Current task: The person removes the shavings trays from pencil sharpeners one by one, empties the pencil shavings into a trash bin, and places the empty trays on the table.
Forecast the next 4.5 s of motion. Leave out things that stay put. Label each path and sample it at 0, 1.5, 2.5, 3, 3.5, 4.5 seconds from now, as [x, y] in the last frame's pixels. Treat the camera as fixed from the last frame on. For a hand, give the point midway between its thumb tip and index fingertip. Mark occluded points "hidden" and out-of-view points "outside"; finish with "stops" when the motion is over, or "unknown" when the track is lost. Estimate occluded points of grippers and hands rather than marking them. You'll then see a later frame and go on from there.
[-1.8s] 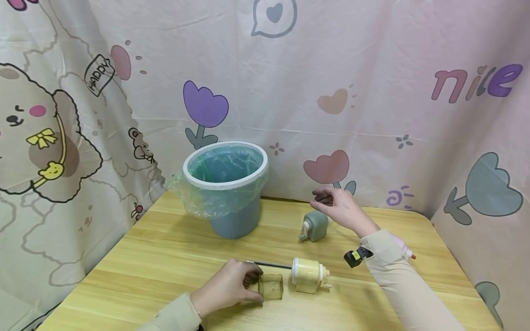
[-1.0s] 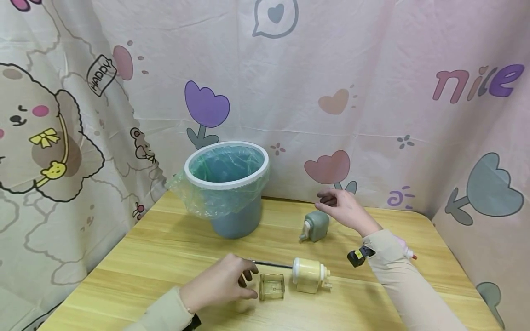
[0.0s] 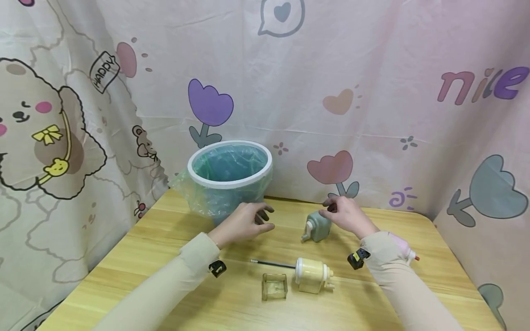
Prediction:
right hand: [317, 210] [310, 214] [307, 218] [306, 216] [306, 223] [312, 231]

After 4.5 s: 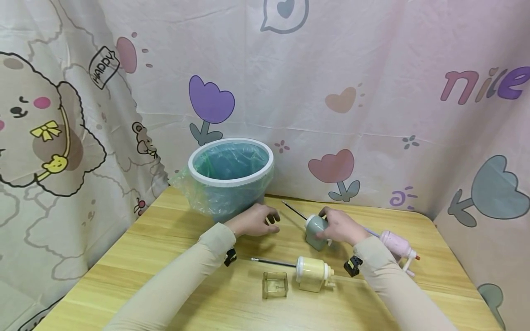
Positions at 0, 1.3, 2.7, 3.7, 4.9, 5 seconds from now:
gray-green pencil sharpener with pencil: [318, 233] [323, 219] [317, 217] [315, 219] stops
clear gray shavings tray: hidden [311, 225] [303, 221] [301, 228] stops
left hand: [274, 228] [279, 222] [300, 221] [299, 225] stops
right hand: [313, 230] [322, 215] [314, 211] [309, 215] stops

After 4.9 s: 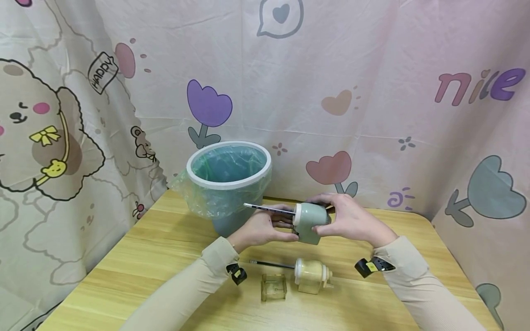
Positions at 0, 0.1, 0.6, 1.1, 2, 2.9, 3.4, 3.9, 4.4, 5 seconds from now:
gray-green pencil sharpener with pencil: [311, 222] [310, 221] [312, 220] [317, 219] [321, 218] [326, 222] [326, 230] [325, 234] [324, 237] [326, 239]
clear gray shavings tray: [297, 231] [297, 231] [299, 230] [296, 228] [289, 225] [282, 229] [281, 229] [280, 227] [278, 225] [276, 219]
left hand: [294, 229] [295, 229] [296, 228] [288, 227] [277, 227] [270, 231] [268, 231] [268, 230] [265, 228] [264, 221]
right hand: [305, 218] [306, 218] [306, 217] [311, 217] [316, 215] [323, 220] [322, 229] [321, 234] stops

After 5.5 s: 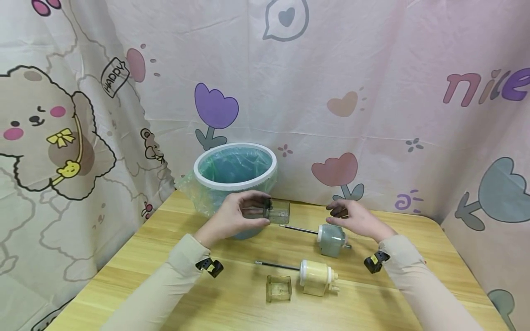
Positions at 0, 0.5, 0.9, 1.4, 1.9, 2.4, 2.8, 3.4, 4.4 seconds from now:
clear gray shavings tray: [278, 211] [262, 194] [251, 186] [236, 176] [225, 169] [219, 166] [217, 164] [218, 162] [222, 162]
left hand: [265, 212] [247, 196] [234, 186] [221, 177] [211, 170] [204, 166] [205, 164] [209, 161] [217, 162]
right hand: [323, 216] [310, 206] [300, 199] [288, 190] [275, 183] [265, 173] stops

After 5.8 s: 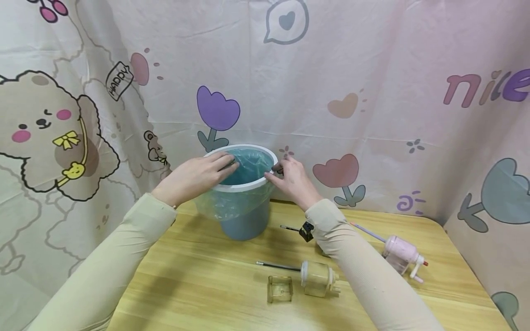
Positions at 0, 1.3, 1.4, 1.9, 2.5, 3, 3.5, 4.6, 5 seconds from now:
gray-green pencil sharpener with pencil: [325, 247] [325, 247] [325, 247] [325, 247] [325, 247] [325, 247] [332, 235] stops
clear gray shavings tray: [229, 165] [262, 188] [267, 191] [287, 215] [293, 231] [297, 241] stops
left hand: [221, 168] [249, 189] [254, 194] [276, 217] [282, 232] [288, 242] [288, 243] stops
right hand: [264, 173] [284, 183] [289, 186] [306, 196] [320, 214] [322, 232] [320, 237] [319, 232] [319, 232]

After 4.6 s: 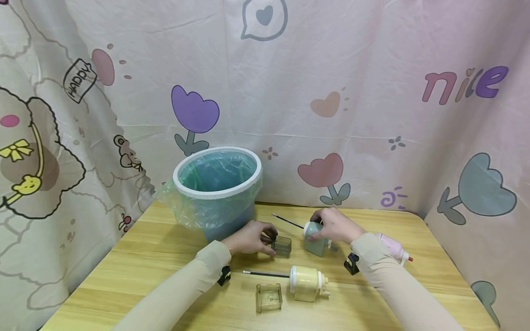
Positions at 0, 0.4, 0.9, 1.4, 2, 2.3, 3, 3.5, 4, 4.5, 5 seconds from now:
pink pencil sharpener with pencil: [391, 248] [391, 248] [391, 248] [391, 248] [391, 248] [391, 248] [391, 248] [397, 258] [395, 257] [390, 253] [387, 256]
left hand: [272, 248] [271, 249] [271, 248] [269, 240] [275, 236] [281, 237] [295, 246] [301, 249] [296, 249] [290, 249] [293, 253]
right hand: [306, 234] [305, 234] [308, 226] [318, 223] [332, 223] [342, 226] [367, 240] [377, 245] [379, 248] [374, 241] [362, 236]

